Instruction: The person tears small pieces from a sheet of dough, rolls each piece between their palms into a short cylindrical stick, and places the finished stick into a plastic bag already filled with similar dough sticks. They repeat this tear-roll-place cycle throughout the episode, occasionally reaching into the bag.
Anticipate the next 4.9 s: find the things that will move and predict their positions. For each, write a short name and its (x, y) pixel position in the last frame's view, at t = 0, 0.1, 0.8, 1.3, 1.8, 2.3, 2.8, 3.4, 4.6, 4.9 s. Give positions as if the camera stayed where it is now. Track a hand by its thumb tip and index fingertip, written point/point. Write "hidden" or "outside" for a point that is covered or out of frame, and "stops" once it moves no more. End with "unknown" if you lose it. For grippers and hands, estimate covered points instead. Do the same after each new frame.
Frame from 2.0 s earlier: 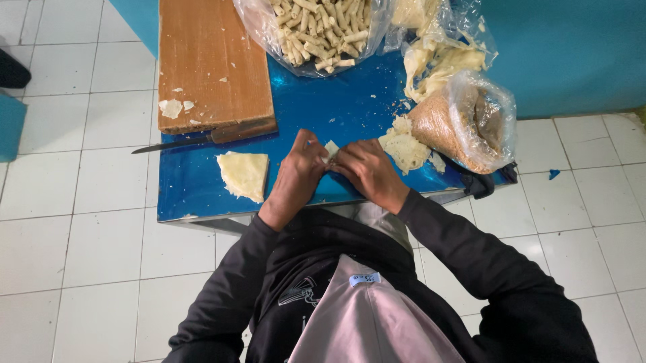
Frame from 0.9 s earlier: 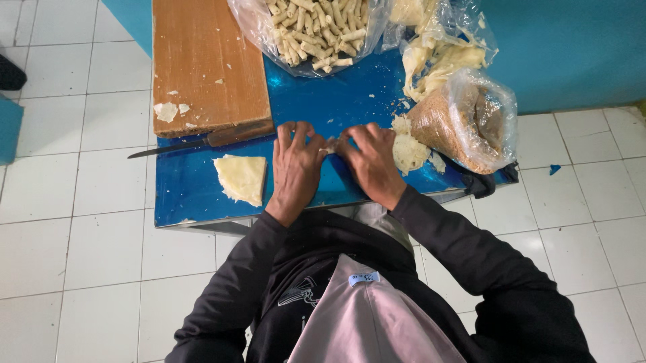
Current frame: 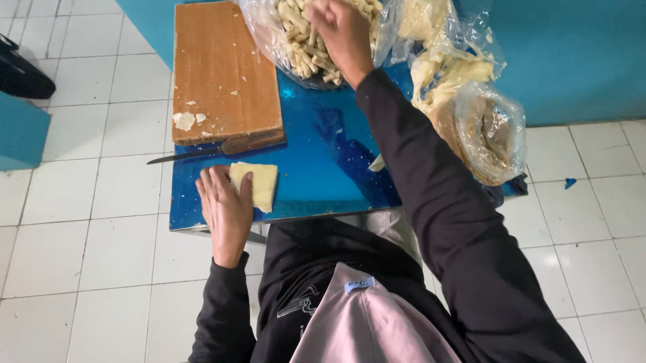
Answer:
stack of pale yellow dough sheets: (255, 185) (256, 184) (305, 168) (292, 170) (279, 171) (270, 171) stops
thin pale dough wrapper: hidden hidden (303, 158) (358, 122) (347, 158) stops
left hand: (249, 174)/(230, 172) (251, 175)/(232, 173) (293, 158)/(286, 157) (280, 167)/(266, 161) (282, 169)/(263, 151) (329, 167)/(316, 155) (330, 167)/(318, 157) (329, 168)/(319, 158) (323, 162)/(327, 153) (321, 159)/(324, 144)
right hand: (308, 13)/(320, 20) outside (312, 160)/(314, 159) (378, 117)/(375, 115) (400, 151)/(378, 141) (429, 98)/(431, 99) (398, 127)/(371, 133) (363, 164)/(339, 148) (493, 146)/(474, 148) (502, 143)/(476, 153)

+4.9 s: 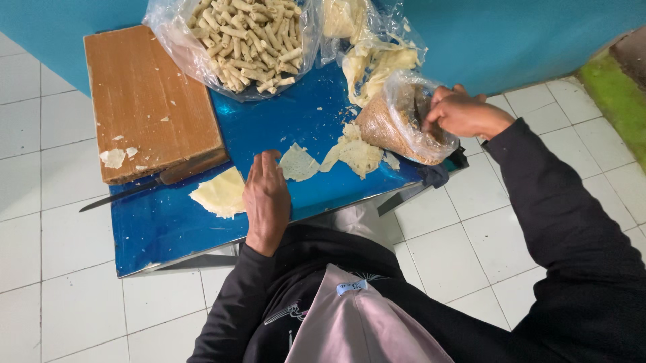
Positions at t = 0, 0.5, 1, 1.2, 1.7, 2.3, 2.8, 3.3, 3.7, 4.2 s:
left hand: (276, 169)/(275, 155) (281, 173)/(274, 150) (291, 172)/(287, 152) (299, 183)/(292, 158) (300, 183)/(300, 170) (291, 181)/(295, 171) (297, 183)/(297, 172) (305, 189)/(300, 170) (303, 185)/(299, 170) (299, 176)/(299, 171)
right hand: (445, 122)/(425, 135) (355, 115)/(342, 129) (335, 165)/(306, 166) (341, 171)/(312, 164) (338, 162)/(327, 166) (331, 173)/(328, 160) (325, 170)/(317, 163) (325, 180)/(318, 160) (362, 167)/(353, 158) (327, 176)/(322, 165)

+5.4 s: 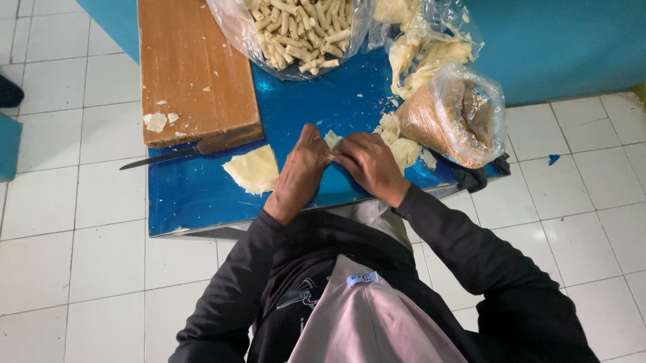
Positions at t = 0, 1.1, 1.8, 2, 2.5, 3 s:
stack of pale yellow dough sheets: (252, 168) (252, 168) (252, 168) (252, 168) (261, 170) (271, 170)
thin pale dough wrapper: (332, 146) (330, 147) (327, 134) (329, 135) (317, 136) hidden
left hand: (329, 155)/(325, 155) (324, 154)/(323, 147) (243, 165)/(223, 158) (248, 172)/(222, 166) (257, 170)/(234, 164) (262, 164)/(249, 163)
right hand: (335, 158)/(338, 152) (334, 154)/(337, 145) (347, 134)/(322, 110) (350, 137)/(321, 111) (322, 137)/(309, 103) (289, 72)/(283, 59)

